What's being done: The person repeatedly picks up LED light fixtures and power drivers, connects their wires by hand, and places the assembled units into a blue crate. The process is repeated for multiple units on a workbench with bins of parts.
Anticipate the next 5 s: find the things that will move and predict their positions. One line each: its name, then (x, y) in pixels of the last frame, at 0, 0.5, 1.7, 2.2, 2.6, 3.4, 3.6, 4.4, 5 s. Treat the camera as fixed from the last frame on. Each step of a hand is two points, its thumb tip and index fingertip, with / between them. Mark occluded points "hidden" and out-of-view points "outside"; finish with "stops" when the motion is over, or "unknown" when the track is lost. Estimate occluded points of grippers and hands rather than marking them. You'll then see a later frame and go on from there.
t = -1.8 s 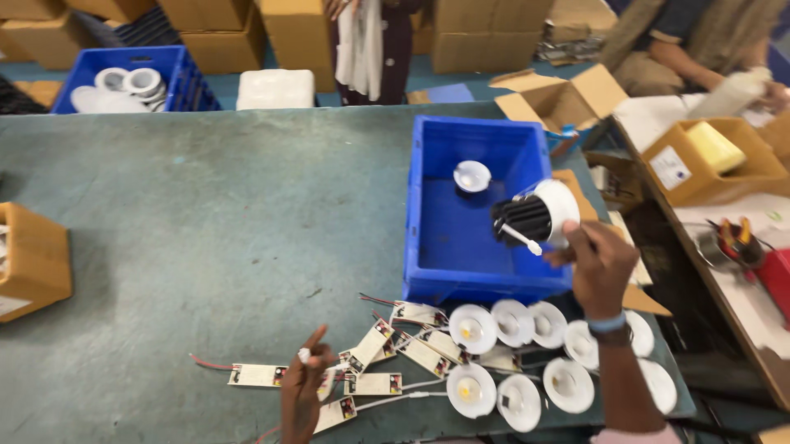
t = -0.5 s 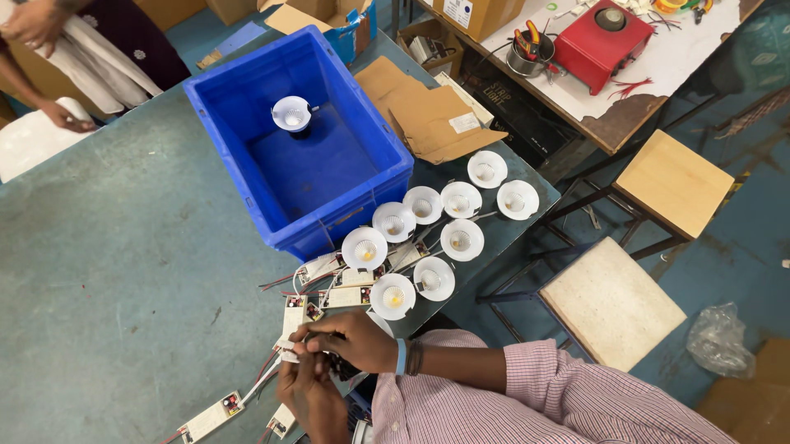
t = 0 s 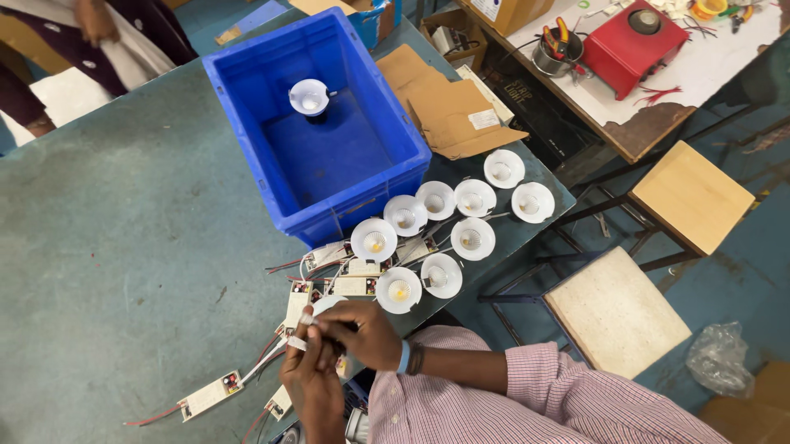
white LED downlight with black heatsink: (331, 321) (367, 320) (353, 325) (318, 317) (319, 346) (285, 261) (293, 260) (319, 265) (322, 261)
cream LED driver with red wires: hidden hidden hidden hidden hidden (188, 344) (214, 332) (242, 325) (242, 325)
left hand: (312, 334)/(309, 312) (298, 350)/(283, 321) (326, 347)/(323, 329) (304, 351)/(296, 339) (294, 351)/(286, 336) (257, 314)/(250, 304) (288, 309)/(279, 296) (318, 301)/(300, 283) (235, 398)/(203, 389)
right hand: (323, 329)/(317, 320) (342, 308)/(334, 298) (337, 330)/(326, 332) (336, 333)/(319, 291) (344, 316)/(302, 318) (291, 282)/(276, 257) (298, 274)/(283, 260) (326, 285)/(322, 259) (337, 127)/(330, 94)

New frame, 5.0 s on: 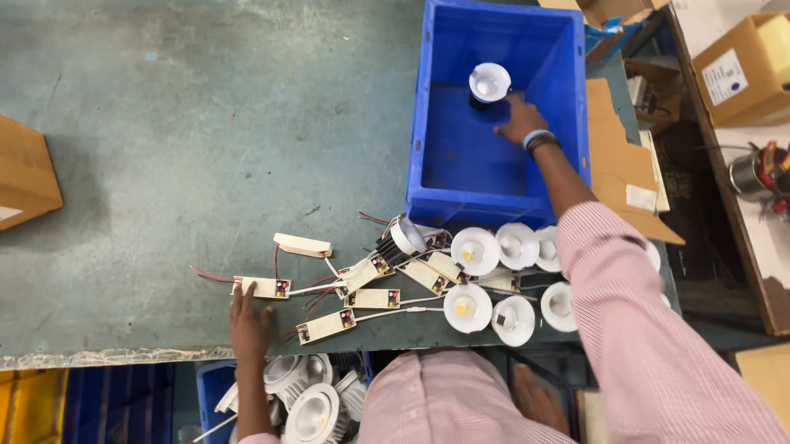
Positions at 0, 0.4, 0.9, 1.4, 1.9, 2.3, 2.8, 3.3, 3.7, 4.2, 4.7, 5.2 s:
white LED downlight with black heatsink: (489, 85) (485, 76) (490, 105) (494, 182) (381, 251) (339, 292) (338, 357) (379, 342) stops
cream LED driver with red wires: (262, 287) (262, 287) (262, 287) (262, 287) (254, 310) (255, 317) (250, 321) (250, 321) (274, 321) stops
left hand: (270, 306)/(252, 283) (292, 293)/(265, 282) (235, 282)/(213, 293) (217, 280)/(203, 294) (291, 306)/(272, 284) (276, 282)/(274, 283) (276, 310)/(269, 289) (314, 305)/(312, 290) (333, 320)/(331, 298) (349, 323)/(348, 314) (360, 325)/(360, 318) (361, 325)/(362, 322)
right hand: (491, 129)/(505, 95) (475, 100)/(496, 64) (493, 94)/(506, 87) (592, 172)/(563, 161) (475, 208)/(403, 194) (395, 260)/(405, 251) (387, 352)/(389, 332) (428, 314)/(419, 317) (370, 315)/(373, 311) (376, 320)/(381, 316) (381, 317)/(376, 315) (383, 328)/(379, 326)

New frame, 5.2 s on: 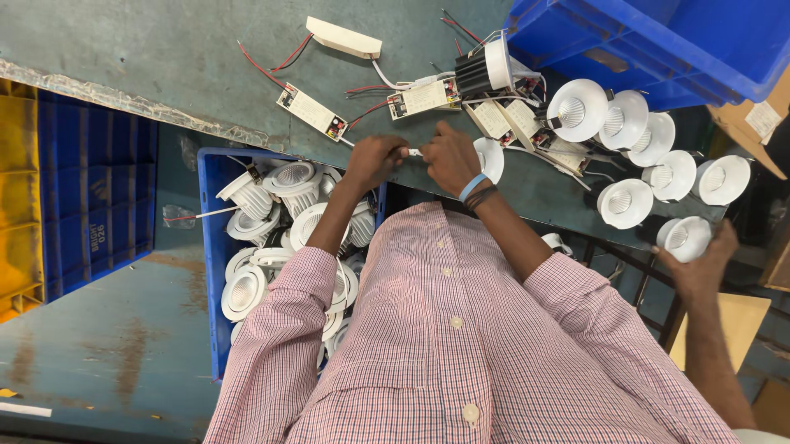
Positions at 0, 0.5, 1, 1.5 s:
left hand: (407, 151)/(407, 149) (409, 151)/(411, 150) (396, 157)/(403, 141) (459, 194)/(451, 132)
right hand: (430, 162)/(426, 158) (426, 157)/(423, 148) (417, 159)/(418, 143) (534, 142)/(598, 94)

